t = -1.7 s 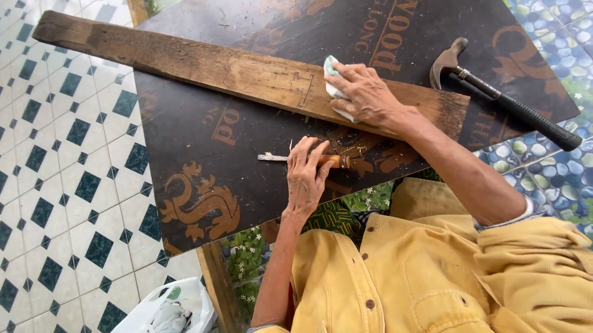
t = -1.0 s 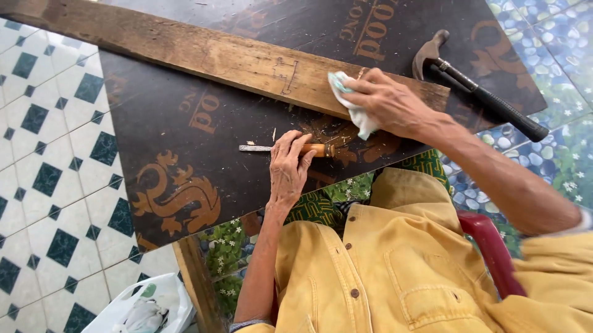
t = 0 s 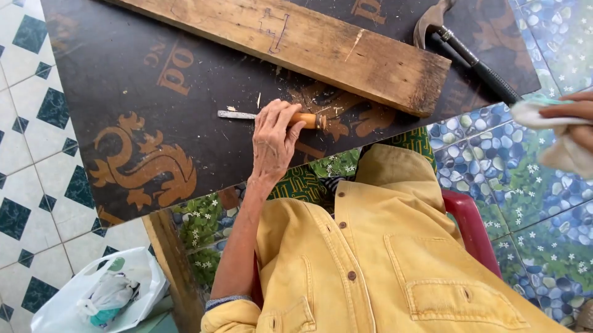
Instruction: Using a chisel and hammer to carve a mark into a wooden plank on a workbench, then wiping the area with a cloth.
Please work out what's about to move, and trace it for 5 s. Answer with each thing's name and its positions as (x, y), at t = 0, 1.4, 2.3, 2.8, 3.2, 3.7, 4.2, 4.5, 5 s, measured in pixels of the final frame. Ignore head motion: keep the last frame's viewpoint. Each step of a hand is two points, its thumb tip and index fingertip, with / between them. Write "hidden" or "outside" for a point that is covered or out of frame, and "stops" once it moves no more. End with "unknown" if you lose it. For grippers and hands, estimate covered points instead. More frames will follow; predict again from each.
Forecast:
white and teal cloth: (550, 128) (495, 152) (150, 273) (200, 243) (143, 261) (129, 283) (125, 292) stops
left hand: (303, 122)/(297, 104) (320, 131)/(317, 112) (115, 293)/(122, 285) (183, 250)/(183, 251) (119, 288)/(120, 288) (120, 297)/(122, 299) (102, 245)/(94, 241) (166, 198)/(158, 192) (171, 165)/(172, 158)
right hand: (536, 152)/(530, 118) (504, 154)/(489, 137) (343, 178)/(329, 158) unknown

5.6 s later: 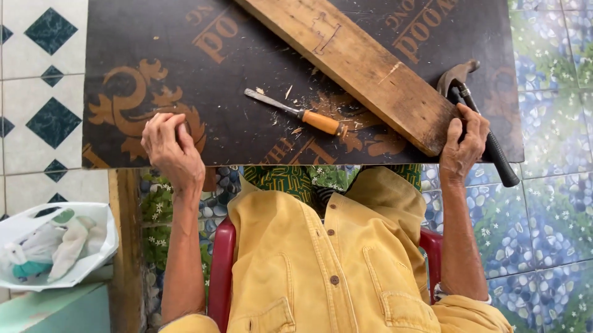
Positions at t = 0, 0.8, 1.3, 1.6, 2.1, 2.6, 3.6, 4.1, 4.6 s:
long wooden plank: (283, 7) (264, 18) (265, 20) (266, 23) (269, 18) (266, 15) (258, 11) (274, 9) (276, 6)
left hand: (179, 122)/(184, 119) (174, 126)/(180, 123) (175, 126)/(180, 124) (174, 126)/(179, 121) (174, 126)/(179, 120) (173, 125)/(179, 121) (178, 130)/(183, 123) (184, 131)/(189, 125) (185, 133)/(188, 126)
right hand: (456, 120)/(459, 105) (389, 182)/(436, 132) (389, 181)/(432, 133) (389, 181)/(431, 134) (396, 173)/(437, 127) (397, 173)/(435, 126) (401, 174)/(434, 131) (419, 163)/(446, 130) (426, 152)/(449, 123)

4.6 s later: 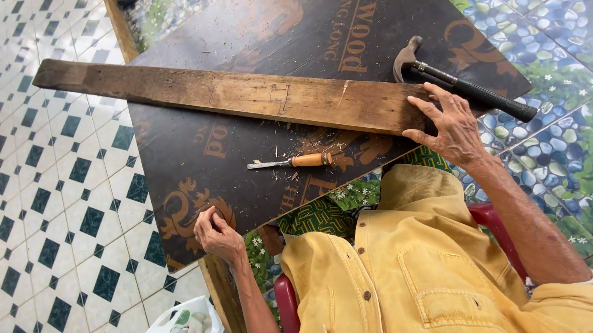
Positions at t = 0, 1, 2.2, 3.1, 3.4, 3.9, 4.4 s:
left hand: (213, 215)/(213, 209) (212, 217)/(213, 211) (213, 217)/(213, 211) (213, 217)/(213, 211) (210, 202)/(211, 198) (192, 115)/(192, 112) (199, 115)/(202, 112)
right hand: (407, 131)/(411, 97) (409, 126)/(414, 97) (408, 127)/(413, 97) (406, 126)/(412, 97) (412, 108)/(417, 90) (372, 117)/(372, 110) (367, 116)/(367, 109)

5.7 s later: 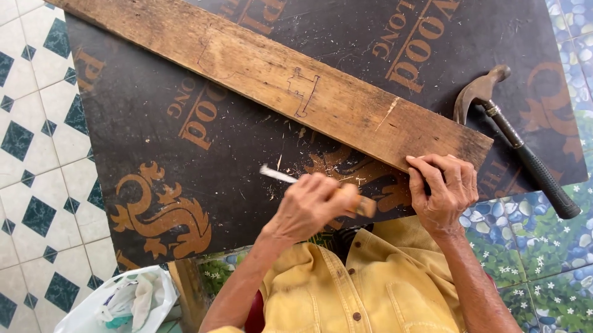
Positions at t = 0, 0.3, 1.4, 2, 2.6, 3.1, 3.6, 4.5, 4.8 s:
chisel with orange wooden handle: (317, 189) (422, 172) (450, 144) (448, 155) (448, 154) (448, 150) (448, 147) (456, 136) (455, 129)
claw hammer with black grip: (514, 142) (514, 142) (514, 142) (502, 136) (502, 136) (499, 136) (502, 137) outside outside
left hand: (354, 209)/(353, 192) (456, 171)/(464, 181) (494, 150)/(496, 138) (477, 154)/(490, 163) (472, 153)/(488, 164) (470, 152)/(494, 156) (484, 149)/(495, 141) (492, 141)/(491, 132) (502, 134)/(494, 120)
right hand: (411, 165)/(411, 160) (472, 168)/(485, 153) (496, 149)/(509, 127) (491, 147)/(506, 125) (493, 142)/(503, 125) (490, 143)/(502, 124) (492, 142)/(505, 132) outside outside/(587, 218)

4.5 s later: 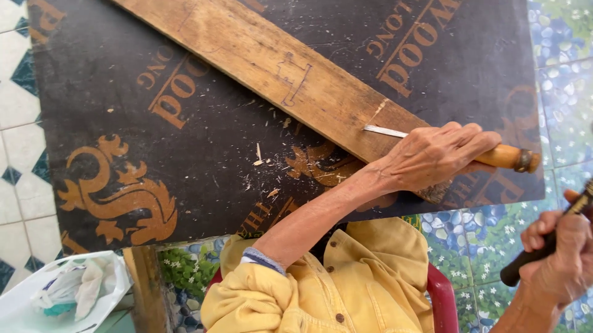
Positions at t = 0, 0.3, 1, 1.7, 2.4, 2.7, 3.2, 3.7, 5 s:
chisel with orange wooden handle: (452, 145) (454, 138) (454, 137) (449, 137) (441, 141) (435, 142) (458, 144) (460, 139) (453, 119)
claw hammer with black grip: (574, 211) (557, 243) (550, 207) (546, 202) (537, 199) (521, 203) (541, 207) (528, 204) (538, 234)
left hand: (484, 154)/(486, 145) (495, 148)/(491, 134) (493, 145)/(486, 134) (491, 151)/(478, 134) (483, 156)/(469, 140) (475, 161)/(462, 141) (499, 157)/(495, 143) (504, 152)/(500, 133) (507, 129)/(487, 111)
right hand: (566, 215)/(566, 198) (577, 223)/(553, 235) (543, 204)/(532, 192) (530, 203)/(528, 183) (522, 207)/(515, 191) (507, 207)/(496, 189) (530, 218)/(527, 196) (519, 212)/(517, 195) (554, 178)/(551, 190)

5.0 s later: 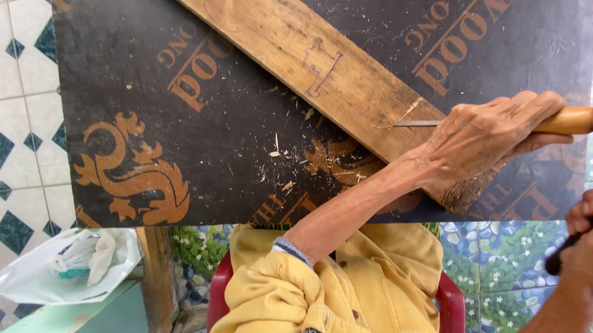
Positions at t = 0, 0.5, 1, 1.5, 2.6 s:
chisel with orange wooden handle: (500, 122) (502, 118) (498, 125) (494, 125) (485, 131)
claw hammer with black grip: (567, 253) (563, 242) (562, 237) (550, 240) (562, 237)
left hand: (565, 141)/(543, 117) (562, 139)/(542, 112) (553, 150)/(534, 121) (548, 149)/(527, 123) (537, 156)/(514, 130)
right hand: outside/(591, 209) (590, 201)/(576, 217) (584, 203)/(567, 219) (570, 200)/(559, 217) (587, 201)/(590, 178)

